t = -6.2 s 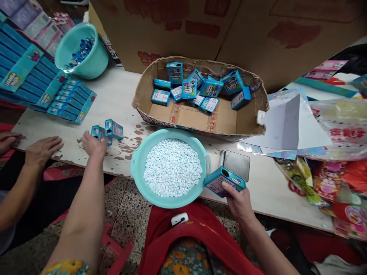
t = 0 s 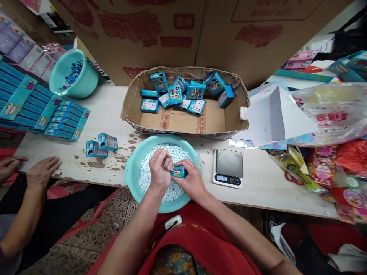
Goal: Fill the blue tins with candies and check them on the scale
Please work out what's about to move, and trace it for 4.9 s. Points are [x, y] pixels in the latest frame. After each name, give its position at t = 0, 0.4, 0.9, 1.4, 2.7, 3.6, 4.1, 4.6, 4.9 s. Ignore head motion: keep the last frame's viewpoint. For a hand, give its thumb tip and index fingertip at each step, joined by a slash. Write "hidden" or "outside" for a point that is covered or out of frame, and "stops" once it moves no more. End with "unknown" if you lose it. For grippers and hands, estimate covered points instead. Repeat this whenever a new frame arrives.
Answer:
blue candy tin: [178, 172] [184, 169] [239, 159] [236, 160] stops
blue candy tin: [175, 95] [175, 95] [179, 89] [193, 116] [188, 194] [170, 179] [172, 177] [172, 179] [170, 179]
left hand: [165, 149]/[169, 158] [166, 155]/[164, 157] [182, 102]/[180, 84] [200, 108]/[197, 101] [183, 158]/[183, 149] [160, 154]/[161, 156] [162, 148]/[161, 157] [163, 152]/[163, 153] [160, 152]/[161, 154]
right hand: [172, 174]/[173, 166] [181, 174]/[185, 163] [238, 157]/[244, 156] [231, 167]/[258, 155] [189, 193]/[194, 187] [165, 180]/[170, 174] stops

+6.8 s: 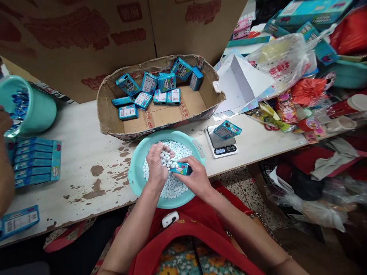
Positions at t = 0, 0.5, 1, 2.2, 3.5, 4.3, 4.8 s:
blue candy tin: [181, 169] [182, 167] [181, 162] [240, 169] [249, 162] [237, 165] [252, 161]
left hand: [162, 143]/[165, 148] [165, 139]/[169, 148] [169, 136]/[174, 144] [202, 142]/[202, 142] [231, 117]/[225, 115] [214, 130]/[216, 133] [223, 115]/[223, 117]
right hand: [177, 170]/[178, 162] [177, 169]/[179, 160] [175, 166]/[178, 158] [237, 175]/[240, 166] [248, 165]/[248, 160] [236, 169]/[237, 163] [251, 163]/[251, 160]

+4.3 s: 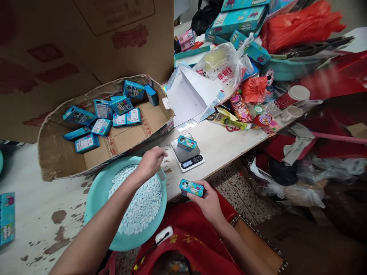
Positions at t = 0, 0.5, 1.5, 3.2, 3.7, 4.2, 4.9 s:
blue candy tin: [187, 144] [187, 144] [187, 144] [131, 165] [52, 215] stops
blue candy tin: [192, 188] [205, 181] [202, 179] [198, 171] [147, 196] [154, 187] [133, 201]
left hand: [162, 156]/[167, 157] [167, 140]/[170, 140] [165, 157]/[165, 157] [129, 173]/[124, 166] [55, 214]/[43, 219] [148, 190]/[145, 191] [83, 198]/[95, 205]
right hand: [189, 194]/[193, 184] [204, 183]/[208, 177] [200, 182]/[204, 175] [196, 179]/[202, 168] [137, 212]/[143, 194] [141, 200]/[150, 184] [120, 214]/[121, 202]

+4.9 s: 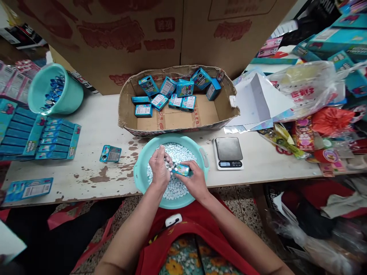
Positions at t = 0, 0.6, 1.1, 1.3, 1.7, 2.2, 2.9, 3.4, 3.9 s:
blue candy tin: [181, 170] [185, 165] [238, 149] [241, 145] [236, 146] stops
blue candy tin: [188, 102] [188, 102] [188, 102] [188, 100] [185, 106] [197, 172] [195, 167] [180, 170] [181, 172]
left hand: [163, 146]/[165, 156] [166, 152]/[164, 156] [196, 104]/[188, 99] [201, 106]/[189, 98] [193, 111]/[187, 105] [184, 148]/[181, 143] [178, 164]/[177, 165] [170, 151]/[169, 153] [171, 148]/[171, 155]
right hand: [177, 173]/[180, 165] [183, 167]/[186, 158] [236, 149]/[242, 144] [244, 146]/[250, 143] [241, 149]/[262, 137] [197, 174]/[197, 164] [194, 170]/[198, 163] [176, 175]/[179, 167] [180, 174]/[181, 165]

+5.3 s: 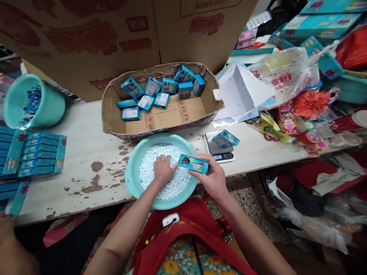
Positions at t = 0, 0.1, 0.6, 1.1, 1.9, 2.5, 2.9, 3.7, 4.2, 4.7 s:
blue candy tin: [225, 139] [225, 139] [225, 139] [225, 139] [225, 139] [225, 139] [225, 139] [225, 139] [227, 138] [195, 158]
blue candy tin: [193, 164] [189, 160] [178, 167] [176, 169] [179, 166] [183, 165] [194, 163] [212, 168] [211, 168] hidden
left hand: [176, 163]/[170, 159] [180, 169]/[175, 165] [160, 153]/[161, 155] [158, 146]/[160, 152] [164, 144]/[166, 150] [162, 137]/[164, 145] [166, 153]/[166, 157] [169, 156]/[169, 156] [168, 155]/[169, 158] [175, 142]/[185, 149]
right hand: [190, 169]/[194, 158] [188, 167]/[193, 157] [176, 172]/[179, 163] [173, 173]/[175, 163] [177, 169]/[178, 160] [181, 170]/[185, 160] [192, 169]/[197, 158] [211, 173]/[216, 167] [228, 143]/[238, 137] [200, 162]/[198, 154]

